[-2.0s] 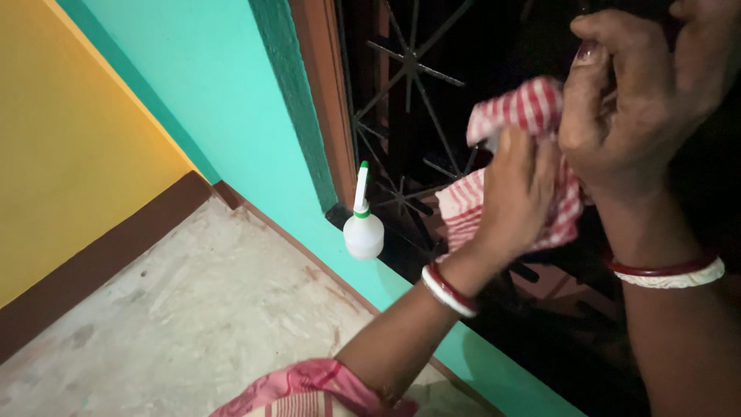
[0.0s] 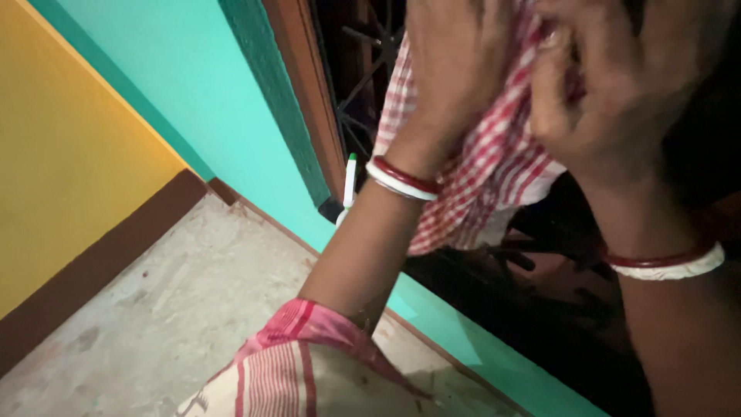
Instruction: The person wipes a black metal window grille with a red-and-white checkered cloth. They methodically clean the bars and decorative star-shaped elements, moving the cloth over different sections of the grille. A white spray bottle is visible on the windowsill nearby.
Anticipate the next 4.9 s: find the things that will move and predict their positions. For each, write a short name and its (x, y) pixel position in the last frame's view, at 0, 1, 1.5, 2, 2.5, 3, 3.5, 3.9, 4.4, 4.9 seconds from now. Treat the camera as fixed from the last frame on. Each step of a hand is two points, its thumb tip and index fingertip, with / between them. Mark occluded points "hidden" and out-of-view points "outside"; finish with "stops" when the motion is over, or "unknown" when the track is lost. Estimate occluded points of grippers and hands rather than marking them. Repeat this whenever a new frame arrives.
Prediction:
red-and-white checkered cloth: (486, 145) (477, 129) (494, 127) (487, 113) (524, 68) (516, 89) (508, 90) (508, 89) (502, 88) (502, 148)
left hand: outside outside (547, 11)/(527, 11) outside outside outside/(477, 9) outside outside outside (466, 95)/(468, 74)
right hand: (582, 44)/(562, 12) (587, 50)/(575, 39) (584, 47)/(576, 20) (503, 93)/(563, 18) (628, 25)/outside (610, 5)/(596, 12) (574, 8)/outside (572, 7)/outside (567, 1)/outside (526, 166)/(528, 159)

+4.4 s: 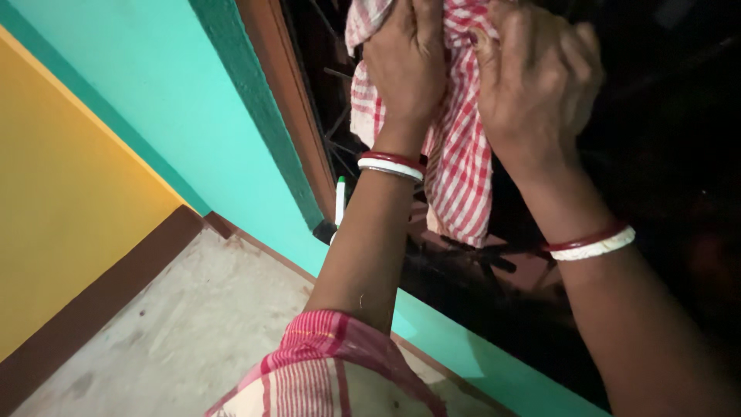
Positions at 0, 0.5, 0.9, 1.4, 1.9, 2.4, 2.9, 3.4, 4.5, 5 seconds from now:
red-and-white checkered cloth: (452, 110) (458, 161) (532, 140) (511, 122) (497, 124) (634, 138) (574, 121) (569, 101) (522, 146) (530, 170)
left hand: outside/(423, 5) (420, 118)/(425, 101) (506, 41)/(492, 85) (500, 52)/(484, 88) (480, 101)/(466, 114) outside (582, 54)/(568, 56) outside (509, 108)/(482, 131) (533, 119)/(474, 142)
right hand: (486, 39)/(506, 15) (478, 175)/(479, 168) (596, 29)/(597, 2) (556, 65)/(552, 45) (508, 151)/(513, 154) outside (639, 62)/(621, 48) (575, 105)/(598, 76) (509, 143)/(603, 90) (519, 148)/(540, 124)

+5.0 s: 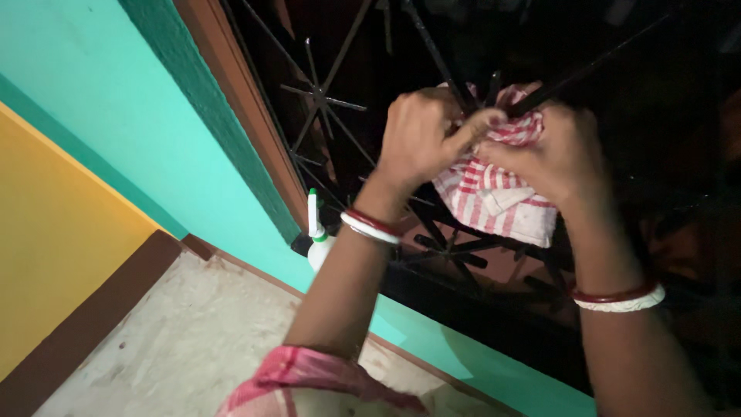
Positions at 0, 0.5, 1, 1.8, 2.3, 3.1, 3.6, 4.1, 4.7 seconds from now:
red-and-white checkered cloth: (496, 168) (479, 157) (470, 166) (475, 152) (463, 219) (475, 202) (468, 197) (466, 199) (461, 213)
left hand: (494, 120)/(442, 145) (458, 126)/(453, 125) (460, 193)/(448, 177) (459, 157)/(445, 161) (423, 194)/(405, 179) (452, 138)/(445, 159) (470, 197)/(432, 179) (460, 165)/(435, 166) (445, 202)/(428, 187)
right hand: (484, 148)/(501, 125) (483, 146)/(531, 113) (473, 191)/(478, 190) (510, 167)/(513, 142) (489, 221)/(508, 205) (477, 182)/(514, 168) (480, 181)/(516, 168) (486, 178)/(520, 174) (493, 200)/(520, 197)

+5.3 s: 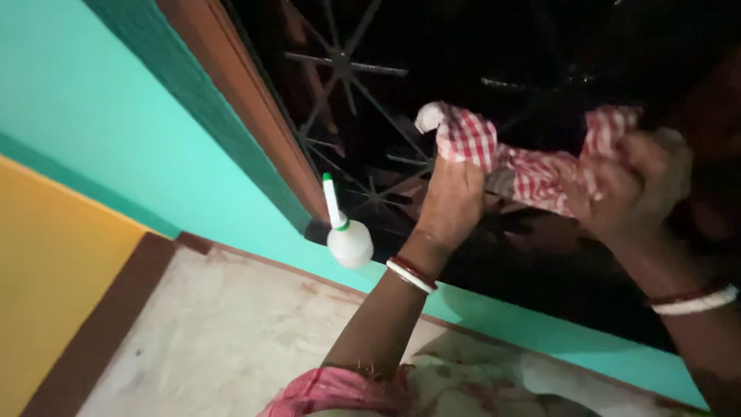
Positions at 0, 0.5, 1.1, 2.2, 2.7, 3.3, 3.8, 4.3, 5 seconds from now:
red-and-white checkered cloth: (530, 168) (481, 126) (507, 195) (501, 203) (455, 175) (452, 172) (470, 200) (480, 211) (474, 209)
left hand: (469, 178)/(471, 167) (462, 152)/(439, 111) (488, 217)/(476, 185) (502, 245)/(506, 204) (474, 187)/(465, 169) (452, 165)/(447, 173) (485, 235)/(481, 232) (461, 218)/(468, 215) (454, 187)/(464, 174)
right hand: (561, 158)/(600, 143) (492, 166)/(497, 141) (531, 216)/(532, 192) (508, 238)/(516, 217) (474, 181)/(485, 152) (478, 176)/(482, 148) (487, 201)/(481, 190) (496, 210)/(495, 183) (481, 196)/(467, 171)

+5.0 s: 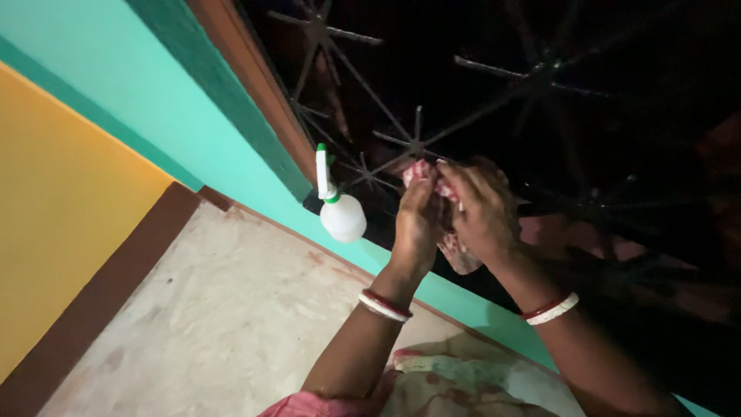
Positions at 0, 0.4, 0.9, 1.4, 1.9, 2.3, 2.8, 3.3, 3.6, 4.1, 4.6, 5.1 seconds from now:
red-and-white checkered cloth: (445, 203) (444, 197) (462, 226) (538, 212) (540, 217) (506, 158) (557, 164) (552, 163) (532, 153) (543, 161) (542, 144) (520, 153)
left hand: (428, 177)/(442, 167) (434, 204)/(450, 198) (451, 223)/(462, 228) (558, 218)/(541, 215) (561, 270)/(553, 219) (508, 160)/(481, 133) (550, 178)/(499, 80) (516, 142)/(501, 91) (509, 81)/(486, 33) (522, 133)/(524, 66) (489, 106)/(511, 63) (464, 129)/(486, 88)
right hand: (455, 192)/(442, 163) (447, 220)/(450, 194) (474, 240)/(466, 226) (539, 245)/(546, 223) (536, 270)/(540, 254) (558, 179)/(583, 154) (572, 147)/(589, 120) (547, 119)/(629, 80) (535, 120)/(618, 85) (539, 118)/(619, 88) (589, 82)/(602, 87) (543, 147)/(559, 151)

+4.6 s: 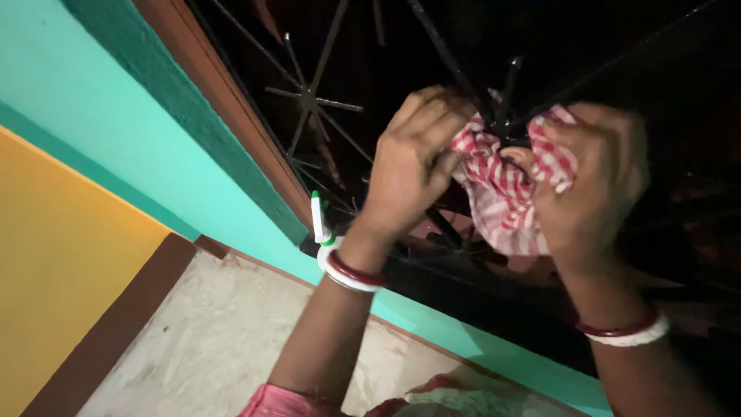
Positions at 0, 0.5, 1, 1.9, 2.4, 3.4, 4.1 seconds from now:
red-and-white checkered cloth: (509, 180) (485, 190) (484, 149) (431, 83) (422, 90) (412, 6) (430, 113)
left hand: (459, 147)/(472, 110) (432, 171)/(446, 135) (441, 174)/(451, 131) (376, 16)/(360, 21) (363, 22)/(354, 13) (385, 59)/(342, 18) (384, 52)/(340, 20)
right hand: (544, 123)/(556, 127) (509, 183)/(522, 186) (479, 187)/(466, 173) (450, 54)/(449, 31) (444, 47)/(440, 12) (353, 37)/(349, 2) (435, 167)/(429, 151)

